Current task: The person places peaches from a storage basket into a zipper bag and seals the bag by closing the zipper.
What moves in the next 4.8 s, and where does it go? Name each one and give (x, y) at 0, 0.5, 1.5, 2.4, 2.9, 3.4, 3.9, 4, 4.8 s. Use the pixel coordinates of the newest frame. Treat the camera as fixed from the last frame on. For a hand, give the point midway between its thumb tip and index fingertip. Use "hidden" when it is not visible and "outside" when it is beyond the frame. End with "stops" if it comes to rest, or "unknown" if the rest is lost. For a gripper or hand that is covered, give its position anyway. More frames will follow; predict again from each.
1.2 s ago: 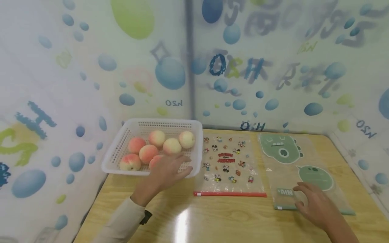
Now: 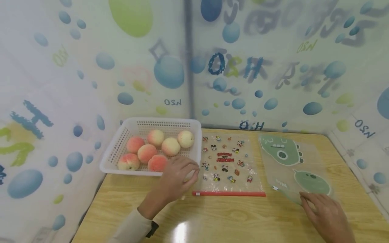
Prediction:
clear zipper bag with green dinosaur print: (295, 171) (284, 176) (277, 177) (272, 176) (266, 170) (271, 167) (275, 173) (275, 175) (279, 182)
left hand: (196, 172) (243, 188) (244, 189) (238, 174) (237, 168) (237, 163) (237, 164) (237, 164) (240, 170)
right hand: (297, 198) (266, 196) (251, 190) (262, 201) (282, 194) (280, 195) (269, 197) (267, 197) (254, 193)

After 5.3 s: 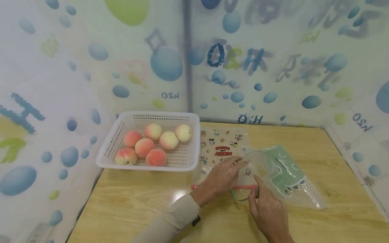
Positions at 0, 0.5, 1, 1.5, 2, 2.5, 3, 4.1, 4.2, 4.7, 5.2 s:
clear zipper bag with green dinosaur print: (278, 177) (278, 176) (276, 173) (279, 170) (286, 168) (290, 167) stops
red and yellow peach: (156, 158) (156, 158) (156, 158) (156, 158) (156, 158) (156, 158) (156, 158) (162, 158) (162, 158) (163, 156) (167, 150)
left hand: (240, 166) (236, 164) (231, 165) (225, 163) (202, 156) (178, 150) (161, 151) (157, 155) (157, 154) (155, 152) (163, 149)
right hand: (252, 184) (254, 185) (254, 185) (262, 188) (274, 186) (276, 184) stops

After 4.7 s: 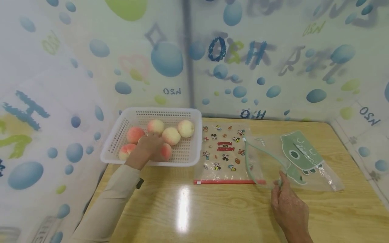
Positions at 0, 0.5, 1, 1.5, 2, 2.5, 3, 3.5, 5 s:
red and yellow peach: (165, 152) (169, 146) (172, 143) (178, 142) (184, 142) (192, 142) (200, 145) (210, 148) (230, 159)
left hand: (158, 148) (165, 146) (170, 142) (176, 143) (181, 143) (188, 143) (197, 146) (206, 148) (227, 159)

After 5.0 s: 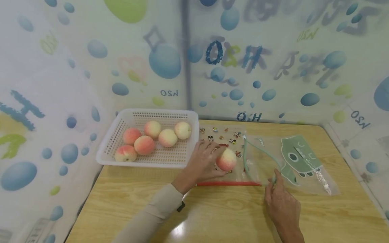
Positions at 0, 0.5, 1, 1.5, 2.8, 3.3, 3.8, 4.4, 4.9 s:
red and yellow peach: (226, 160) (235, 163) (244, 162) (252, 163) (277, 152) stops
left hand: (224, 160) (232, 162) (241, 163) (250, 164) (235, 162) (220, 157) (202, 146) (172, 133) (167, 136)
right hand: (270, 176) (272, 175) (274, 175) (273, 174) (277, 171) (273, 172) (271, 174) (275, 176) (277, 177)

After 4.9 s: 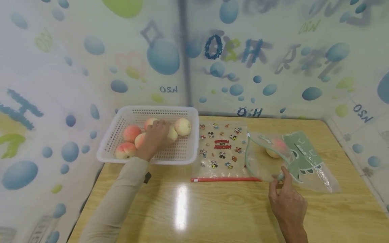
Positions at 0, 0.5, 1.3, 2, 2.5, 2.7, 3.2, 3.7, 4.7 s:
pale yellow peach with red blush: (171, 134) (172, 134) (172, 136) (173, 141) (175, 142) (178, 142) (181, 139) (184, 136) (192, 133)
left hand: (167, 133) (166, 134) (167, 136) (169, 139) (172, 142) (174, 141) (178, 138) (180, 136) (189, 134)

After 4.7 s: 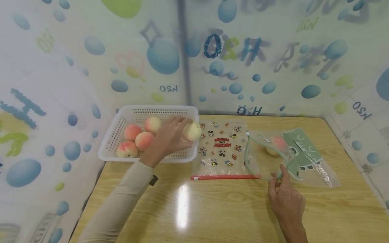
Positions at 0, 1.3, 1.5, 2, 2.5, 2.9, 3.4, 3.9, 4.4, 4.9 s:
pale yellow peach with red blush: (192, 131) (217, 139) (221, 141) (231, 147) (239, 152) (244, 156) (272, 164) (262, 158) stops
left hand: (189, 132) (214, 139) (217, 142) (226, 147) (233, 153) (240, 158) (253, 155) (239, 158) (227, 155) (216, 148)

